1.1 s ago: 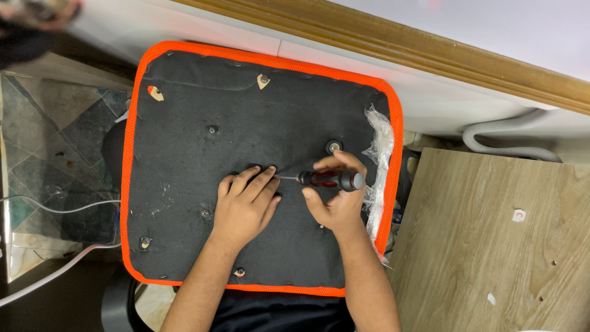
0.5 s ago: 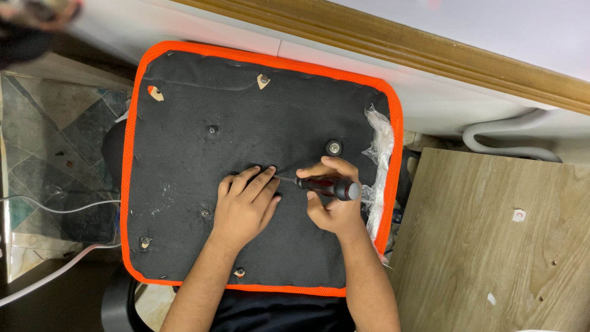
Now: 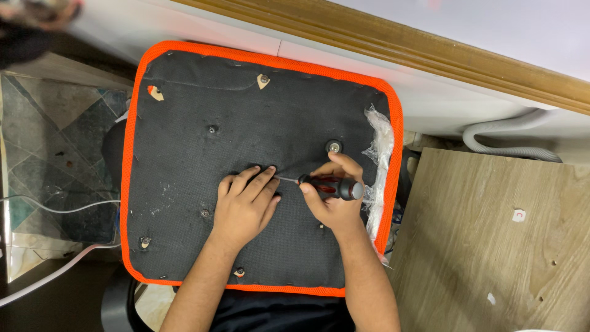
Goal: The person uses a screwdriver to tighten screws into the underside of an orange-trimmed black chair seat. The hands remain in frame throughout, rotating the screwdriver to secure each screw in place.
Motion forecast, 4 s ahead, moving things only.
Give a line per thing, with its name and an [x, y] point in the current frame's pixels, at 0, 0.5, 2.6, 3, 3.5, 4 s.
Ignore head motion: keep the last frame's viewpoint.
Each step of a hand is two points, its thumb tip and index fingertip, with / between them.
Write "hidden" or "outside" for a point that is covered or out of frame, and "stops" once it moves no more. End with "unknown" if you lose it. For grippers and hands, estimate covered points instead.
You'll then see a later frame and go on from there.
right hand: [297, 176]/[328, 144] [297, 177]/[327, 145] [304, 183]/[329, 156] [304, 189]/[335, 157] [305, 187]/[332, 160] [305, 189]/[337, 158]

